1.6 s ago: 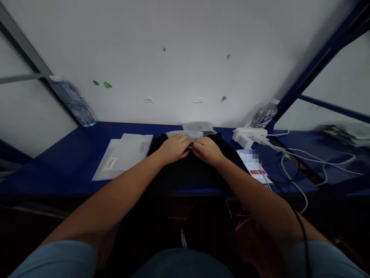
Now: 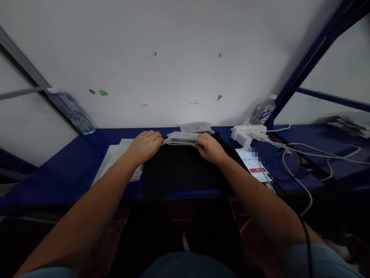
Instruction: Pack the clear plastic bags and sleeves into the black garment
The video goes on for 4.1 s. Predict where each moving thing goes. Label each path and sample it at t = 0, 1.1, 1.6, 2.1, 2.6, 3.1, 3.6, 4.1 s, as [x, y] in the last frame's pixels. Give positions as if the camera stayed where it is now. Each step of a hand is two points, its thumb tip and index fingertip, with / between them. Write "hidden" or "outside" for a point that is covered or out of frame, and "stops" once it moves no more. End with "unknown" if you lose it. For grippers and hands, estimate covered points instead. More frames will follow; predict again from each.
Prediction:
frosted plastic zip bag: [182, 138] [179, 143] [186, 144] [182, 147] [173, 140] [158, 139] [133, 150] [138, 149]
black garment: [183, 141] [179, 150] [186, 154] [184, 152] [182, 149] [180, 147] [179, 151] [179, 151]
left hand: [165, 143]/[163, 142] [167, 149]/[175, 140] [177, 159]/[186, 149] [160, 151]/[172, 137] [151, 146]/[161, 130] [136, 143]/[149, 130] [107, 161]/[118, 146] [134, 158]/[136, 146]
right hand: [195, 145]/[197, 149] [189, 153]/[181, 147] [191, 154]/[182, 148] [197, 153]/[181, 148] [198, 151]/[182, 146] [195, 154]/[181, 150] [193, 157]/[177, 155] [194, 157]/[179, 154]

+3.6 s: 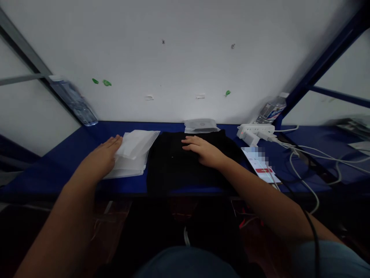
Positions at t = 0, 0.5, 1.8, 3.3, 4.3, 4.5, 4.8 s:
black garment: [184, 147] [184, 147] [176, 145] [185, 145] [189, 147] stops
left hand: [111, 154]/[122, 139] [138, 152]/[140, 140] [161, 136]/[171, 129] [166, 145]/[172, 137] [164, 154]/[183, 149] [173, 159]/[184, 151] [175, 151]/[183, 146]
right hand: [198, 153]/[182, 150] [199, 154]/[185, 150] [191, 157]/[178, 141] [196, 147]/[202, 140] [205, 155]/[202, 139] [204, 156]/[203, 141] [197, 157]/[196, 143]

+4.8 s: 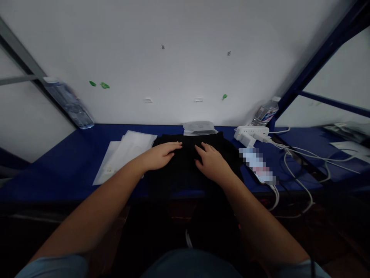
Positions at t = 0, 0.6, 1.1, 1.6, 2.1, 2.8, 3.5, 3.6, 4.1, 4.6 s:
black garment: [189, 151] [197, 150] [193, 154] [191, 153] [187, 153] [187, 153] [192, 162] [192, 162] [191, 159] [189, 157]
left hand: [175, 154]/[182, 148] [180, 162]/[185, 150] [182, 158]/[184, 147] [178, 152]/[178, 144] [169, 146]/[170, 142] [166, 144]/[170, 145] [169, 181]/[171, 185] [167, 161]/[169, 167] [172, 145]/[172, 143] [167, 132]/[167, 133]
right hand: [197, 159]/[195, 145] [221, 151]/[224, 140] [206, 154]/[203, 143] [201, 145]/[200, 140] [202, 145]/[199, 142] [207, 142]/[202, 141] [216, 178]/[211, 176] [218, 177]/[214, 173] [212, 149]/[205, 143] [211, 136]/[208, 135]

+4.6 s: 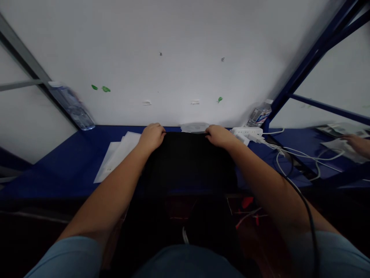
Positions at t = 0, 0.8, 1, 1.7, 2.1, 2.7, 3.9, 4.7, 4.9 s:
black garment: [186, 158] [193, 166] [192, 166] stops
black garment: [195, 129] [195, 129] [195, 129] [195, 129] [195, 129] [195, 129] [200, 129] [196, 129] [190, 136]
left hand: [165, 134]/[166, 134] [185, 161]/[186, 147] [185, 160]/[186, 147] [186, 161]/[183, 147] [186, 161]/[182, 147] [186, 161]/[186, 148] [193, 137]/[195, 133] [189, 124]/[190, 123] [180, 131]/[184, 126]
right hand: [207, 137]/[205, 137] [205, 164]/[205, 151] [200, 160]/[201, 147] [194, 153]/[195, 144] [194, 155]/[195, 145] [188, 145]/[185, 137] [189, 147]/[188, 140] [191, 146]/[192, 144] [194, 141]/[194, 143]

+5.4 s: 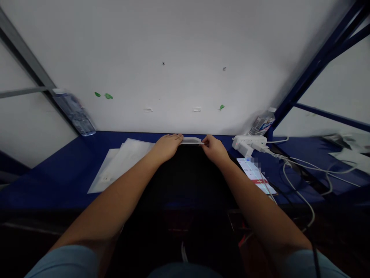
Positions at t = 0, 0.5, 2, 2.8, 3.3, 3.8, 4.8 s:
frosted plastic zip bag: [190, 141] [181, 140] [190, 141] [192, 140] [190, 142] [187, 142] [189, 144]
black garment: [190, 145] [183, 142] [191, 145] [192, 142] [193, 145] [195, 148] [197, 147]
left hand: [180, 143]/[185, 138] [192, 151]/[195, 145] [181, 142]/[184, 141] [174, 139]/[172, 142] [186, 146]/[185, 147] [192, 152]/[196, 152] [173, 148]/[184, 137]
right hand: [202, 146]/[201, 144] [195, 148]/[191, 151] [202, 144]/[204, 146] [211, 141]/[211, 137] [201, 144]/[193, 142] [197, 153]/[190, 143] [207, 150]/[194, 144]

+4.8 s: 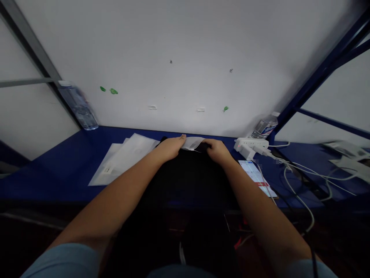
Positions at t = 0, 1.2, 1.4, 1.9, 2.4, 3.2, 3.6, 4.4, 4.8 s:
frosted plastic zip bag: [192, 144] [134, 153] [133, 154] [139, 151] stops
black garment: [199, 147] [185, 155] [185, 155] [185, 155] [185, 155] [185, 155] [184, 154] [175, 152] [200, 153]
left hand: [175, 146]/[187, 137] [118, 167]/[122, 152] [119, 173]/[125, 156] [138, 163]/[139, 153] [144, 163]/[146, 154] [150, 158]/[154, 149] [170, 151]/[175, 142] [167, 149]/[169, 139] [176, 162]/[180, 150]
right hand: [210, 150]/[197, 144] [201, 160]/[183, 159] [201, 160]/[184, 160] [201, 161]/[185, 159] [200, 158]/[186, 158] [201, 156]/[188, 157] [199, 158]/[188, 158] [175, 158]/[175, 161] [222, 158]/[224, 143]

